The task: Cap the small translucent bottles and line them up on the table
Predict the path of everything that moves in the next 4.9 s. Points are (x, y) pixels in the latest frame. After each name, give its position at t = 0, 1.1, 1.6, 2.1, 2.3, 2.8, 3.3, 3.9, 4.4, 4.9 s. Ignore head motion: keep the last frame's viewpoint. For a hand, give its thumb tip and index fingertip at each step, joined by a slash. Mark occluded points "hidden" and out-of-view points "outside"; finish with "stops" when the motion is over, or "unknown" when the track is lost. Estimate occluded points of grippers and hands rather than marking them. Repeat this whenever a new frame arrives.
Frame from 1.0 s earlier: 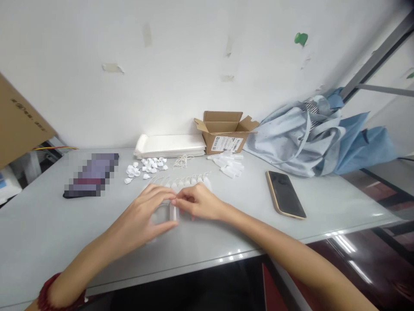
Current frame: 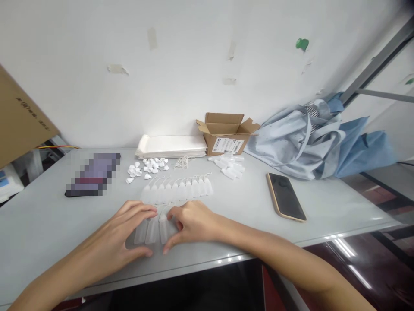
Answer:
small translucent bottle: hidden hidden hidden hidden (222, 166) (213, 166) (193, 168) (207, 159) (195, 167) (193, 172)
white nozzle cap with tether: hidden hidden hidden (177, 157) (170, 158) (173, 157) (186, 163) (176, 157) (186, 161) (189, 165)
left hand: (150, 246)/(158, 216) (179, 165)/(182, 165) (191, 164)/(188, 168) (180, 159)/(179, 162) (175, 162)/(173, 165) (173, 161)/(173, 165) (189, 167)/(187, 172) (178, 157)/(176, 159) (186, 161)/(184, 163) (191, 165)/(191, 166)
right hand: (161, 259)/(169, 223) (196, 169)/(201, 174) (227, 168)/(227, 166) (231, 172)/(227, 171) (226, 170)/(225, 170) (212, 167)/(211, 165) (193, 175)/(191, 170) (206, 156)/(204, 156) (193, 170)/(192, 165) (191, 172)/(191, 166)

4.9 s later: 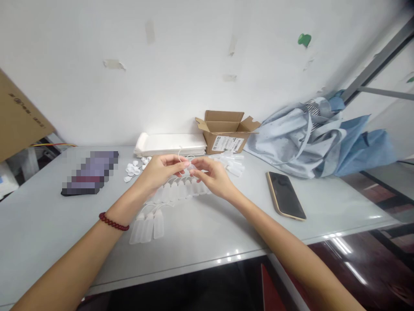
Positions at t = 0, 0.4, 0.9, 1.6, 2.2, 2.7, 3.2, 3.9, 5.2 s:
small translucent bottle: (192, 170) (191, 171) (192, 170) (192, 178) (168, 218) (166, 228) stops
white nozzle cap with tether: (188, 163) (187, 165) (189, 165) (191, 168) (166, 206) (167, 209) (168, 212) stops
left hand: (190, 164)/(190, 165) (190, 168)/(192, 170) (188, 167)/(186, 171) (195, 186)/(194, 169) (167, 224)/(171, 204) (160, 236)/(171, 212) (155, 240)/(156, 207) (142, 238)/(135, 209) (202, 161)/(206, 164)
right hand: (190, 171)/(190, 164) (188, 173)/(188, 164) (188, 171)/(188, 166) (189, 170)/(192, 170) (168, 210)/(169, 209) (171, 225)/(184, 231) (168, 230)/(176, 230) (157, 253)/(175, 228) (221, 163)/(219, 160)

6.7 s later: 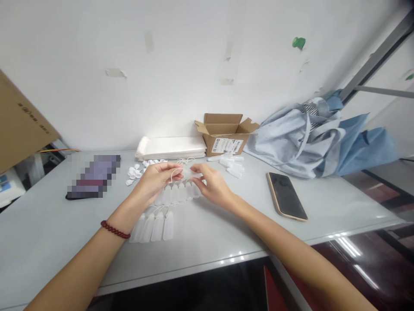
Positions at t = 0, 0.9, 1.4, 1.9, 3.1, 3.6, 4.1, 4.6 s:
small translucent bottle: (192, 174) (191, 176) (192, 176) (192, 176) (193, 176) (181, 204) (177, 226) (177, 225)
white nozzle cap with tether: (177, 172) (186, 171) (187, 173) (190, 167) (192, 166) (180, 193) (179, 203) (178, 212)
left hand: (184, 169)/(182, 168) (187, 170)/(188, 175) (189, 173)/(184, 183) (191, 176)/(192, 169) (195, 183)/(196, 169) (182, 212)/(187, 193) (175, 237)/(180, 218) (176, 237)/(180, 215)
right hand: (193, 178)/(190, 172) (190, 178)/(191, 169) (190, 180)/(188, 171) (192, 169)/(189, 169) (194, 170)/(188, 168) (184, 194)/(188, 204) (186, 223)/(190, 226) (187, 220)/(187, 223)

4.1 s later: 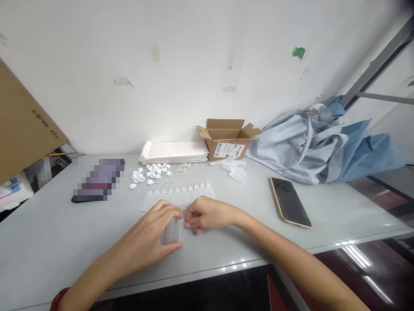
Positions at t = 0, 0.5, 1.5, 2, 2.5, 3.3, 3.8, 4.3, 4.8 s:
white nozzle cap with tether: (182, 207) (180, 216) stops
white nozzle cap with tether: hidden hidden hidden hidden (183, 157) (182, 157) (183, 156) (186, 161) (185, 170)
left hand: (177, 241)/(182, 223) (178, 242)/(182, 219) (186, 164)/(189, 165) (189, 165)/(195, 167) (181, 158)/(186, 154) (185, 159)/(182, 154) (186, 155)/(181, 151) (187, 160)/(184, 157) (185, 171)/(184, 169)
right hand: (188, 228)/(192, 230) (189, 225)/(189, 227) (223, 169)/(212, 163) (223, 169)/(214, 168) (215, 168)/(206, 162) (206, 170)/(200, 164) (205, 171)/(200, 165) (205, 170)/(200, 164) (200, 176)/(195, 163)

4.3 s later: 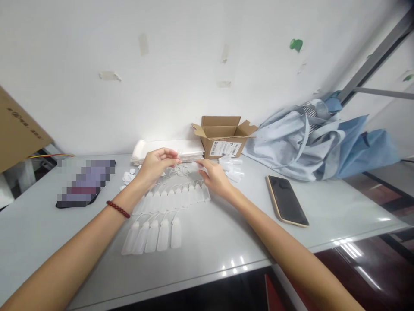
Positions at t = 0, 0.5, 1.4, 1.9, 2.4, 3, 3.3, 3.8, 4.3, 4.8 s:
small translucent bottle: (201, 168) (195, 171) (188, 177) (187, 180) (189, 178) (186, 229) (182, 232) stops
white nozzle cap with tether: (179, 162) (178, 171) (182, 173) (183, 177) (187, 168) (187, 216) (185, 217) stops
left hand: (181, 160)/(177, 156) (178, 172)/(177, 170) (184, 176)/(184, 174) (187, 180)/(182, 178) (192, 187)/(191, 170) (186, 239)/(189, 217) (183, 243)/(187, 221) (179, 244)/(182, 220) (164, 188)/(166, 183) (177, 170)/(181, 170)
right hand: (200, 170)/(194, 164) (195, 176)/(189, 163) (191, 183)/(182, 170) (188, 185)/(180, 174) (191, 175)/(182, 171) (194, 227)/(203, 234) (190, 232)/(200, 235) (186, 233)/(196, 234) (206, 194)/(206, 201) (234, 175)/(233, 171)

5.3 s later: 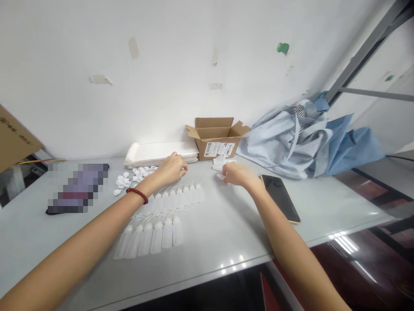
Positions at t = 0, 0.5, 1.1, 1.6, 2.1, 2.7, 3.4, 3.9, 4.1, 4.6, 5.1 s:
small translucent bottle: (221, 176) (187, 176) (181, 182) (184, 185) (183, 181) (182, 187) (184, 233) stops
white nozzle cap with tether: hidden (171, 173) (172, 177) (177, 179) (180, 176) (182, 177) (185, 221) stops
left hand: (185, 170)/(187, 173) (176, 172)/(175, 172) (175, 176)/(175, 178) (178, 179)/(177, 179) (179, 181)/(178, 179) (184, 195)/(186, 182) (185, 246)/(187, 227) (182, 225)/(183, 210) (168, 182)/(170, 182) (179, 171)/(185, 169) (176, 167)/(177, 166)
right hand: (226, 182)/(225, 176) (193, 180)/(191, 178) (184, 188)/(181, 181) (182, 188)/(181, 183) (180, 184)/(174, 183) (182, 186)/(179, 190) (196, 226)/(199, 234) (195, 210)/(197, 218) (208, 174)/(208, 182) (228, 165)/(224, 164) (220, 170)/(219, 168)

